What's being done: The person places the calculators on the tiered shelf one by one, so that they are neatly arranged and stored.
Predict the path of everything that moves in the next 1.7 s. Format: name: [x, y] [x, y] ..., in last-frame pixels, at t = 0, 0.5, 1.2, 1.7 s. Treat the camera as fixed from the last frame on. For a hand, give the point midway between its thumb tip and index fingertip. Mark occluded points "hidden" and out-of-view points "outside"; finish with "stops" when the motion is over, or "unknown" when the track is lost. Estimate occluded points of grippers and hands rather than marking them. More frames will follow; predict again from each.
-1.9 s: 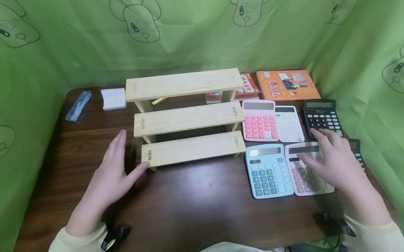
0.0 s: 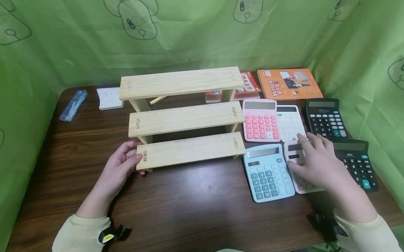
pale pink calculator: [306, 167] [306, 165] [306, 150] [283, 126]
right hand: [292, 148] [289, 151] [292, 131] [269, 106]

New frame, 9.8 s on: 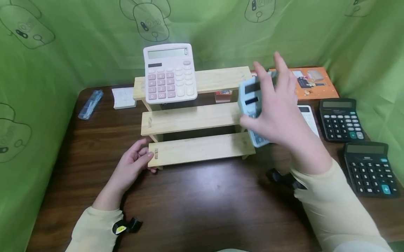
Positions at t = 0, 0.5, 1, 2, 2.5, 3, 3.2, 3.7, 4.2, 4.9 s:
light blue calculator: [260, 110] [240, 89] [239, 80] [224, 72] [224, 70] [221, 68] stops
right hand: [248, 94] [227, 76] [223, 77] [234, 88] [231, 85] [228, 82] [228, 82] [234, 82] [267, 93] [258, 111]

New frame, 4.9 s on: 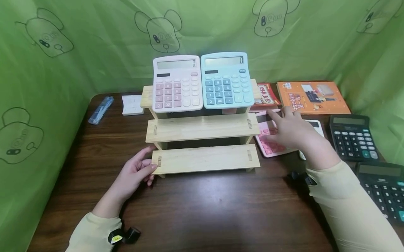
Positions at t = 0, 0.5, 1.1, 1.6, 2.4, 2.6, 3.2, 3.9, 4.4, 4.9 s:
bright pink calculator: [275, 133] [271, 130] [285, 129] [249, 137] [229, 135] [223, 134] [209, 134] [188, 130] [179, 126] [179, 126]
right hand: [264, 123] [259, 125] [277, 129] [248, 145] [232, 140] [231, 144] [221, 147] [199, 143] [187, 138] [187, 138]

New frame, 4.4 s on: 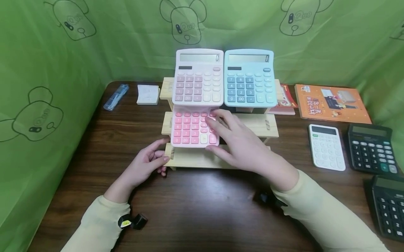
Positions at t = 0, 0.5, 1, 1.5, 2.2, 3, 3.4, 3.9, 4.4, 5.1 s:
large black calculator: [395, 207] [395, 207] [395, 207] [395, 207] [395, 207] [395, 207] [395, 207] [394, 202] [379, 185] [319, 145]
right hand: [205, 134] [205, 134] [205, 134] [236, 138] [303, 142] [359, 155] [372, 159] [382, 170] [370, 156] [305, 122]

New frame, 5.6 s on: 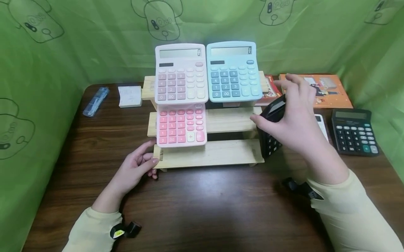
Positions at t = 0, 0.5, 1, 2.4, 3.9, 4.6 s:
large black calculator: [280, 126] [273, 126] [273, 126] [256, 128] [233, 128] [234, 120]
right hand: [264, 100] [257, 110] [255, 117] [248, 143] [233, 144] [232, 133]

